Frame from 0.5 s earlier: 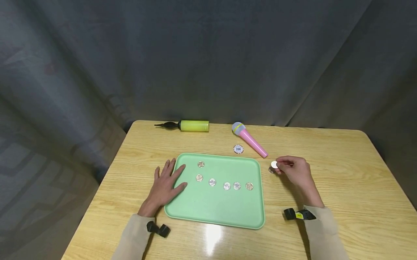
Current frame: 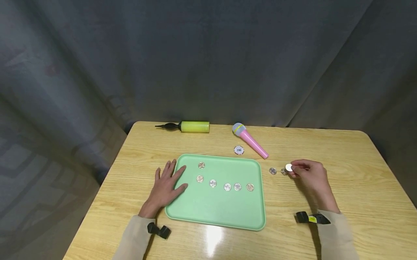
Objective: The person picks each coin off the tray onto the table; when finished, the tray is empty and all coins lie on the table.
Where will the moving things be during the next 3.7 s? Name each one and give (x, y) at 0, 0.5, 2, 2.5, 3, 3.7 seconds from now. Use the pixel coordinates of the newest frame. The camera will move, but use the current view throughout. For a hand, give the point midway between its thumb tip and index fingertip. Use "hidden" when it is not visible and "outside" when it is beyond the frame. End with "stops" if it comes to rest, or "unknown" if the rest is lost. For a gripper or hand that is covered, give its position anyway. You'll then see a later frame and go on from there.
silver coin: (289, 168) (306, 170) (309, 174) hidden hidden (309, 174)
right hand: (297, 166) (314, 169) (319, 172) (312, 166) (291, 162) (260, 157)

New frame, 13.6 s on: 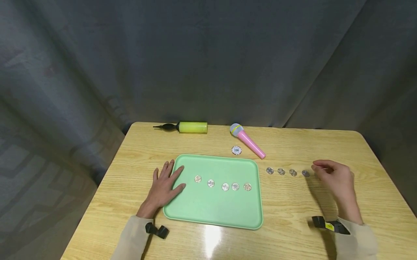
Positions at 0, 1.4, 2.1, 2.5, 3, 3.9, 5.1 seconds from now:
right hand: (319, 166) (250, 186) (248, 188) (247, 189) (248, 190) (248, 192) (257, 182)

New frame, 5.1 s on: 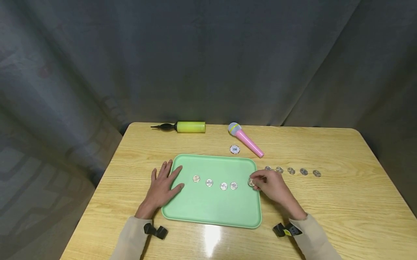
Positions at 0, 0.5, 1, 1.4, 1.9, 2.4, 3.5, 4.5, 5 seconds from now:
silver coin: (251, 182) (263, 179) (271, 181) (271, 182) (271, 183) (270, 183) hidden (271, 183) (271, 183)
right hand: (256, 181) (268, 178) (277, 181) (277, 182) (277, 183) (278, 181) (242, 176) (233, 187) (232, 189)

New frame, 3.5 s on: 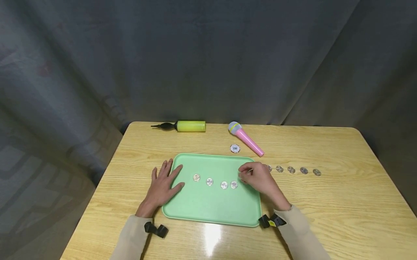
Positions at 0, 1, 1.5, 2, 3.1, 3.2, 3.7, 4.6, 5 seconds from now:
silver coin: (234, 185) (234, 185) (233, 185) (233, 185) (236, 182) (240, 180) (257, 177) (284, 181) (284, 182)
right hand: (242, 175) (234, 186) (232, 188) (233, 189) (240, 181) (243, 180) (262, 176) (291, 181) (292, 182)

